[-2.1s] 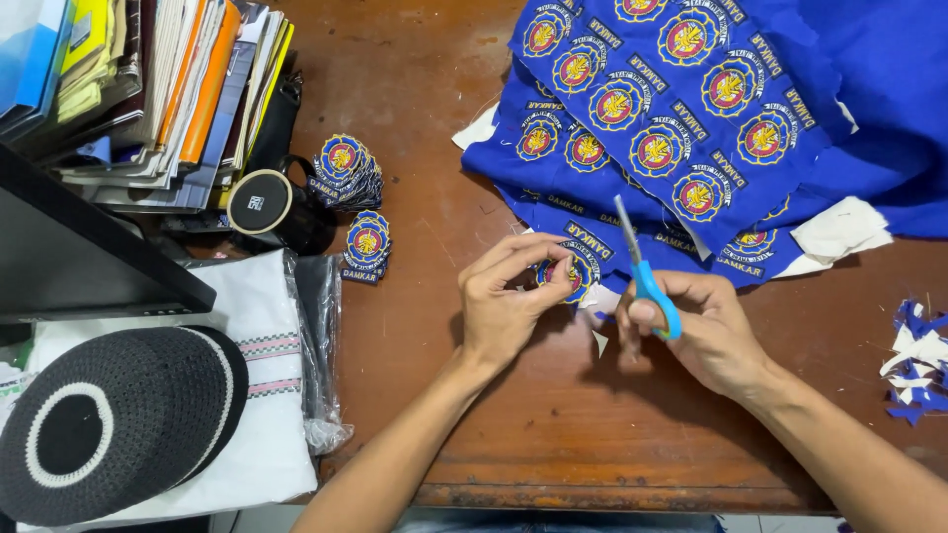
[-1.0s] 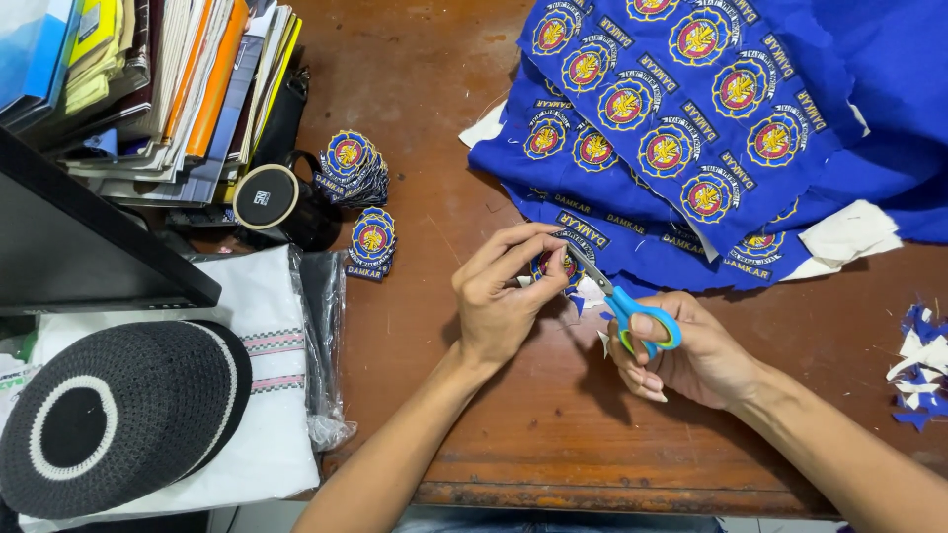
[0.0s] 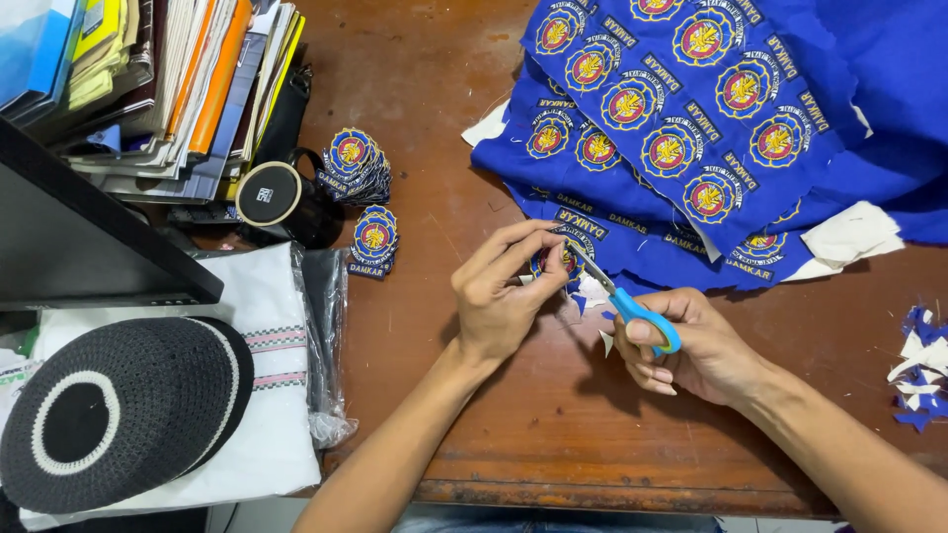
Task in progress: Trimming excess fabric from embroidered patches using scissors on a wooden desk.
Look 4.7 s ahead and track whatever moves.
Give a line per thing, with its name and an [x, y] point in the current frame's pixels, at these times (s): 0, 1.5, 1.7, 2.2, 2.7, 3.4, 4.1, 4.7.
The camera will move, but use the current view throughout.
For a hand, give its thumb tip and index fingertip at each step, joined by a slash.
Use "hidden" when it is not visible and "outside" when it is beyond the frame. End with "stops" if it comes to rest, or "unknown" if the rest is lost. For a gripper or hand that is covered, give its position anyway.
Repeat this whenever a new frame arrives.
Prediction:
blue-handled scissors: [619, 298] [655, 263] [633, 289] [622, 303] [623, 302] [620, 302] [609, 304] [671, 254]
embroidered DAMKAR patch: [564, 253] [587, 262] [571, 254] [566, 253] [566, 253] [564, 252] [567, 256] [608, 283]
left hand: [559, 244]/[560, 240] [577, 258]/[574, 235] [564, 252]/[559, 226] [576, 257]/[571, 224] [572, 257]/[565, 225] [556, 256]/[550, 224] [562, 246]/[549, 223] [598, 279]/[583, 267]
right hand: [626, 329]/[647, 360] [626, 302]/[650, 315] [631, 327]/[637, 344] [644, 336]/[636, 366] [650, 330]/[640, 364] [635, 340]/[633, 363] [610, 349]/[608, 354] [639, 285]/[679, 296]

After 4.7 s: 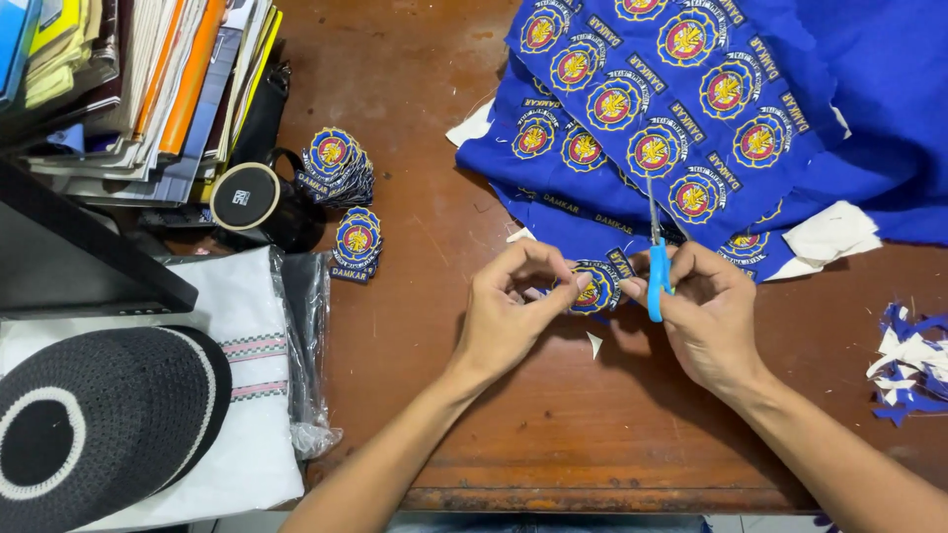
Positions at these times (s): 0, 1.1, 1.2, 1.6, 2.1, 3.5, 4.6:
blue-handled scissors: [658, 255] [650, 262] [650, 262] [654, 258] [614, 304] [612, 302] [670, 245]
embroidered DAMKAR patch: [595, 284] [597, 285] [597, 285] [591, 281] [557, 251] [558, 253] [608, 262]
left hand: [586, 281]/[571, 269] [591, 280]/[595, 278] [591, 277]/[589, 274] [588, 280]/[585, 270] [550, 249]/[550, 242] [554, 251]/[553, 248] [554, 272]/[545, 255]
right hand: [626, 286]/[666, 297] [617, 294]/[659, 307] [623, 293]/[663, 305] [623, 289]/[660, 304] [632, 330]/[644, 371] [621, 333]/[641, 363] [639, 271]/[679, 296]

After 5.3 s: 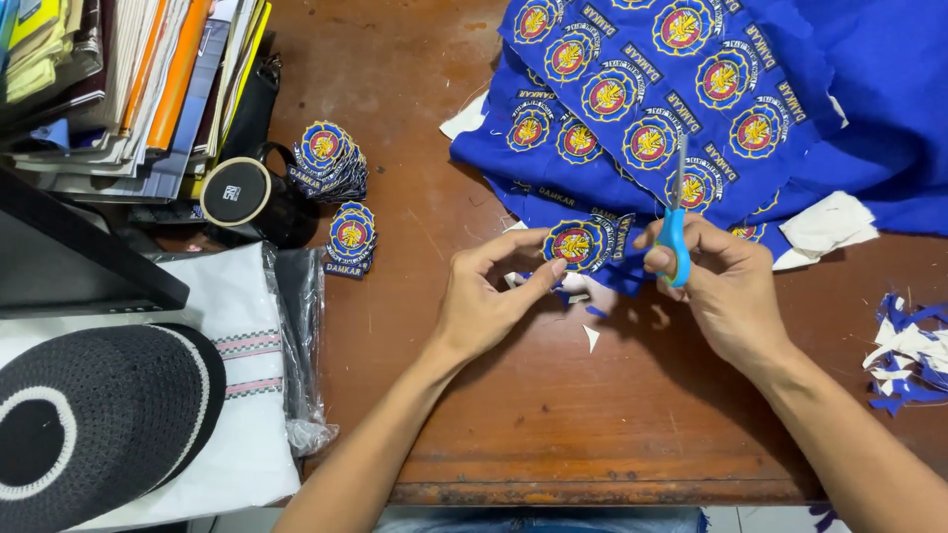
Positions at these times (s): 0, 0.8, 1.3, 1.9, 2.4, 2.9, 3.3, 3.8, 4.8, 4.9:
blue-handled scissors: [674, 222] [647, 238] [630, 254] [636, 256] [644, 261] [645, 260] [647, 258] [647, 258] stops
embroidered DAMKAR patch: [584, 244] [547, 238] [534, 229] [555, 243] [607, 284] [607, 281] [607, 280] stops
left hand: [564, 267]/[563, 236] [528, 243]/[534, 224] [509, 232]/[519, 209] [537, 249]/[533, 212] [594, 302]/[592, 254] [583, 295]/[580, 248] [585, 295]/[581, 249] [590, 305]/[584, 252] [592, 289]/[584, 251] [591, 290]/[583, 252]
right hand: [649, 256]/[664, 274] [645, 276]/[654, 258] [642, 284]/[653, 261] [626, 302]/[669, 284] [630, 302]/[679, 289] [639, 297]/[676, 282] [640, 295]/[676, 280] [645, 296]/[682, 281] [634, 288]/[678, 282] [636, 288]/[681, 283]

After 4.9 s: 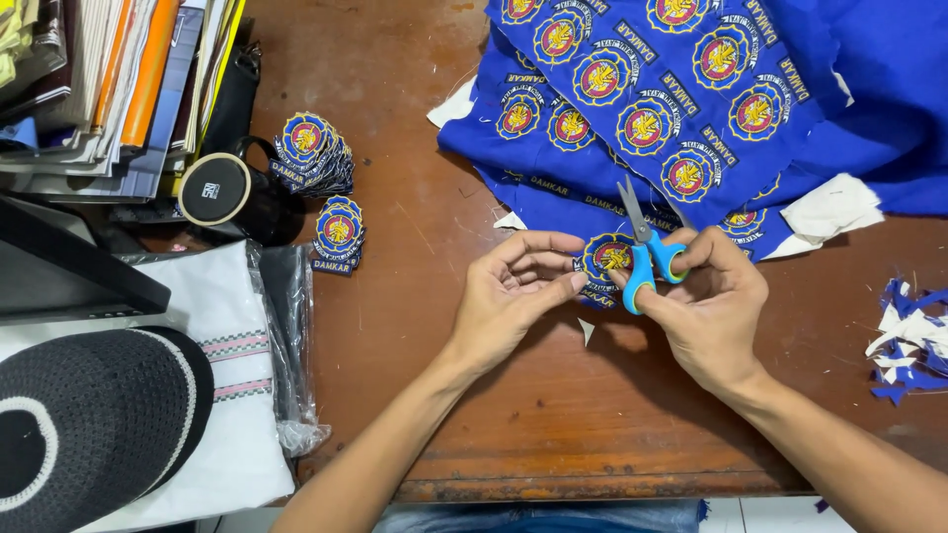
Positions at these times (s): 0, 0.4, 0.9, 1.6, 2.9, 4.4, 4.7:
embroidered DAMKAR patch: [606, 268] [607, 267] [605, 271] [590, 246] [621, 277] [607, 283] [604, 285]
left hand: [583, 284]/[574, 244] [581, 277]/[572, 242] [581, 276]/[571, 244] [555, 259]/[543, 233] [596, 281]/[596, 281] [592, 287]/[586, 264] [592, 292]/[584, 270]
right hand: [630, 280]/[677, 275] [628, 278]/[674, 274] [625, 283]/[671, 276] [613, 281]/[646, 267] stops

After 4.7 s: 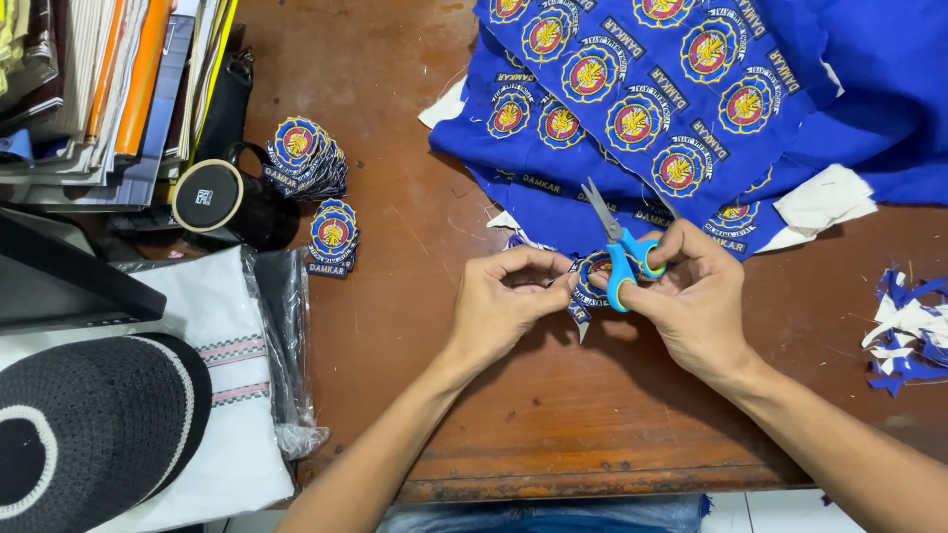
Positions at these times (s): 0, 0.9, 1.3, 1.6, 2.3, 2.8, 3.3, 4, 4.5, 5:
blue-handled scissors: [621, 243] [622, 243] [622, 238] [625, 237] [621, 240] [628, 232] [612, 248] [602, 255] stops
embroidered DAMKAR patch: [595, 281] [596, 279] [595, 277] [595, 276] [594, 278] [596, 271] [535, 247] [521, 256] [518, 256] [509, 246]
left hand: [583, 289]/[575, 267] [581, 283]/[573, 264] [579, 278]/[572, 261] [580, 279]/[573, 262] [576, 280]/[572, 262] [581, 282]/[575, 256] [517, 250]/[531, 219] [516, 253]/[511, 215] [520, 254]/[510, 207] [524, 254]/[522, 213]
right hand: [609, 285]/[643, 266] [607, 285]/[644, 266] [610, 284]/[644, 266] [615, 282]/[648, 264] [606, 288]/[642, 267] [611, 279]/[641, 261] [627, 270]/[646, 241] [621, 272]/[650, 255] [617, 273]/[652, 260] [617, 274]/[648, 264]

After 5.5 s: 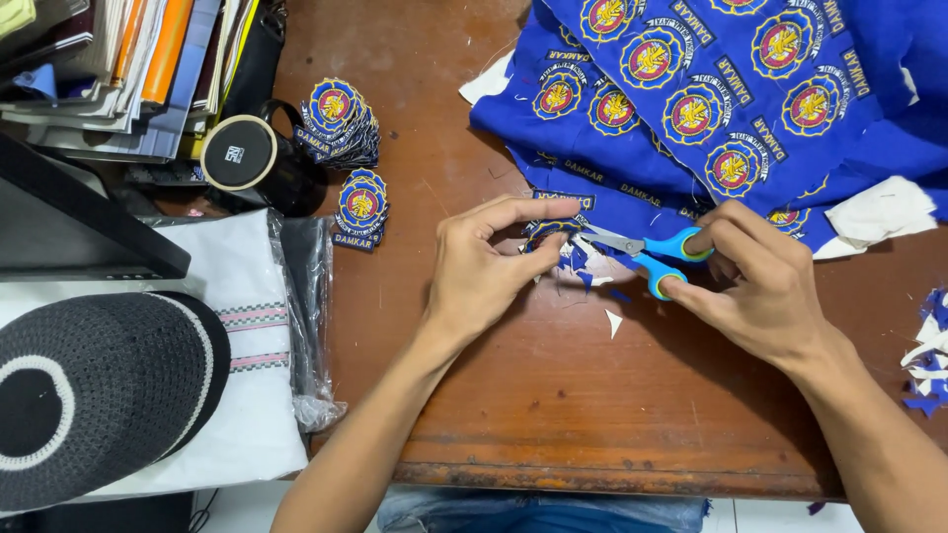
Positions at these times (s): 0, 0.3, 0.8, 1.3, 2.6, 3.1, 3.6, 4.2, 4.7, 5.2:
blue-handled scissors: [643, 249] [642, 249] [668, 243] [677, 239] [669, 275] [655, 273] [652, 269] stops
embroidered DAMKAR patch: [555, 227] [556, 226] [609, 268] [620, 281] [578, 252] [573, 250] [570, 248] [567, 248] stops
left hand: [558, 237]/[574, 206] [568, 237]/[576, 209] [622, 276]/[622, 240] [642, 297]/[641, 260] [589, 259]/[583, 238] [584, 262]/[576, 234] [580, 257]/[580, 235] [576, 253]/[577, 235] stops
right hand: [660, 269]/[695, 260] [660, 268]/[697, 260] [641, 277]/[679, 260] [649, 284]/[682, 262] [688, 312]/[733, 304] [671, 307]/[719, 300] [669, 300]/[714, 290] [666, 293]/[714, 284] stops

